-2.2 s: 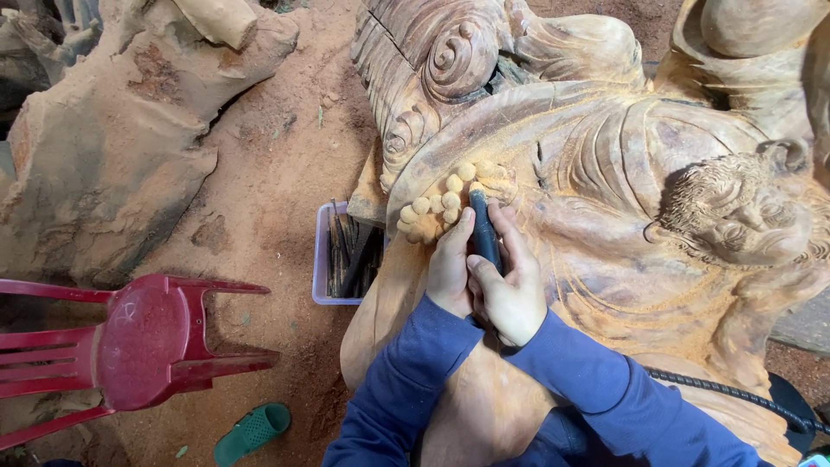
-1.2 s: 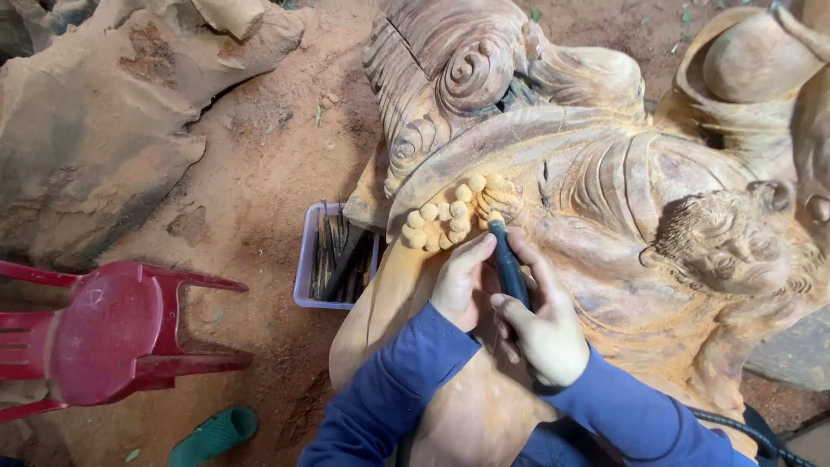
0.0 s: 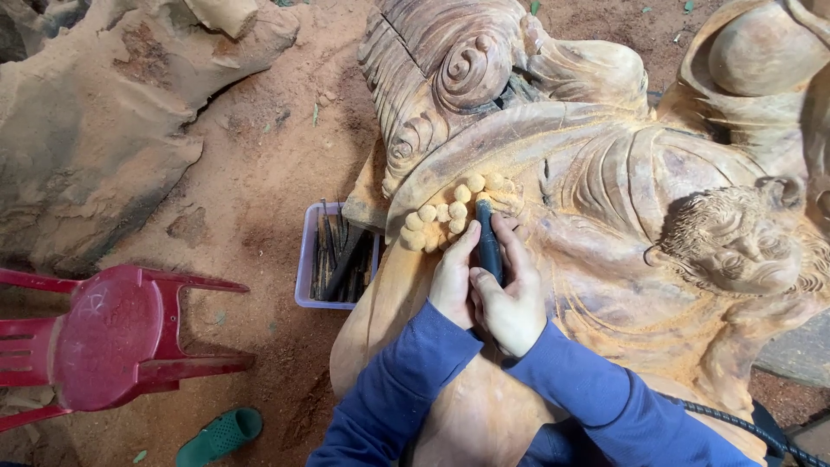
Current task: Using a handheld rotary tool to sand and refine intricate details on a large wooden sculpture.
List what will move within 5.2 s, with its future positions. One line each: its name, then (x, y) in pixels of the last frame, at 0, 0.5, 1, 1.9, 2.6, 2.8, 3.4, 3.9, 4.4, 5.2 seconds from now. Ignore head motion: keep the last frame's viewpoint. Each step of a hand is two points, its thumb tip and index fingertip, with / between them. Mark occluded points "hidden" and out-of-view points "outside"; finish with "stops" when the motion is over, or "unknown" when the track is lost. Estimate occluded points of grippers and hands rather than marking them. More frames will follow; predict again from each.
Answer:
right hand: (478, 267)/(495, 213) (476, 271)/(493, 217) (479, 270)/(497, 216) (481, 273)/(497, 217) (483, 277)/(498, 221) (484, 278)/(499, 221) (490, 280)/(504, 225) (488, 281)/(503, 225) (487, 282)/(500, 225) (484, 290)/(495, 229)

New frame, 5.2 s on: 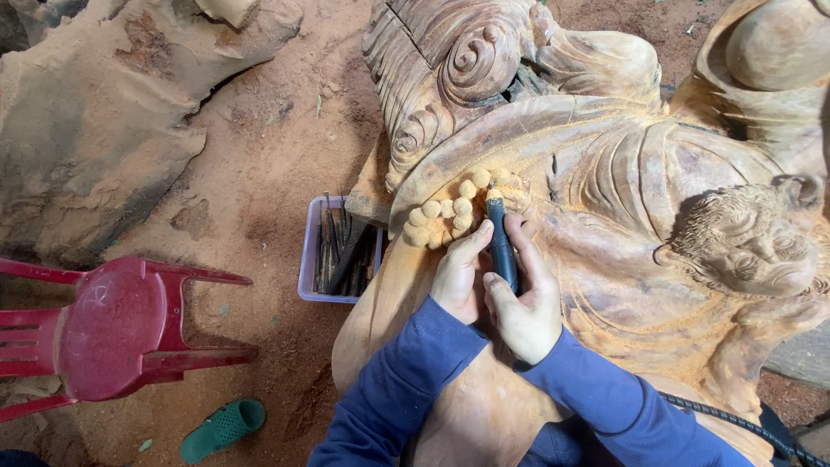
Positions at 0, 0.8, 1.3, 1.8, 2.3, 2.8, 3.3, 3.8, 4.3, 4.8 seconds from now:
dark handheld rotary tool: (502, 246) (532, 298) (515, 254) (499, 246) (496, 244) (503, 245) (530, 277) (524, 254) stops
left hand: (499, 210)/(520, 222) (514, 272)/(530, 268) (500, 225)/(514, 225) (488, 206)/(504, 218) (488, 203)/(502, 223) (493, 209)/(507, 222) (515, 251)/(520, 247) (502, 234)/(505, 227) stops
right hand: (490, 284)/(502, 223) (524, 337)/(529, 269) (509, 280)/(511, 223) (491, 270)/(499, 215) (486, 270)/(494, 215) (493, 274)/(503, 217) (524, 309)/(527, 244) (523, 280)/(498, 231) (520, 272)/(495, 228) (519, 274)/(494, 228)

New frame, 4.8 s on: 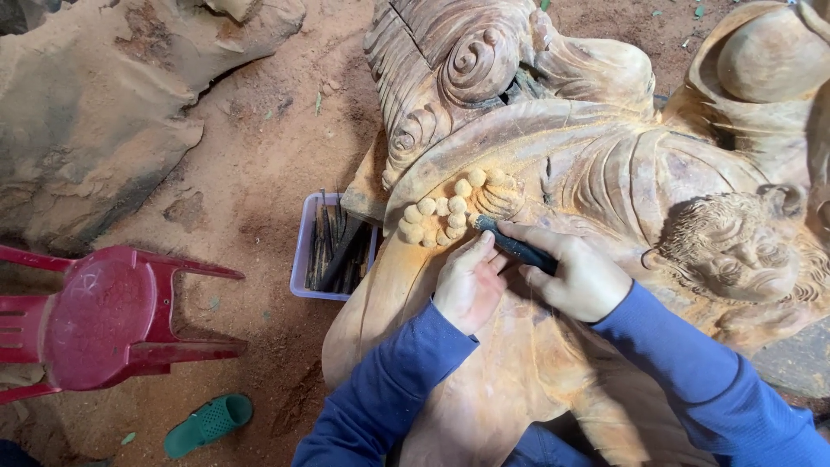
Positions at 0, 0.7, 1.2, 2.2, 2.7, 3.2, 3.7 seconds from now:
dark handheld rotary tool: (517, 246) (503, 257) (500, 256) stops
left hand: (495, 229)/(499, 222) (496, 224)/(502, 216) (484, 228)/(499, 221) (479, 232)/(500, 224) stops
right hand: (512, 267)/(489, 221) (492, 274)/(486, 225) (489, 275)/(488, 225) (489, 277)/(490, 227) (488, 276)/(492, 226) (487, 279)/(492, 228) (489, 284)/(497, 235)

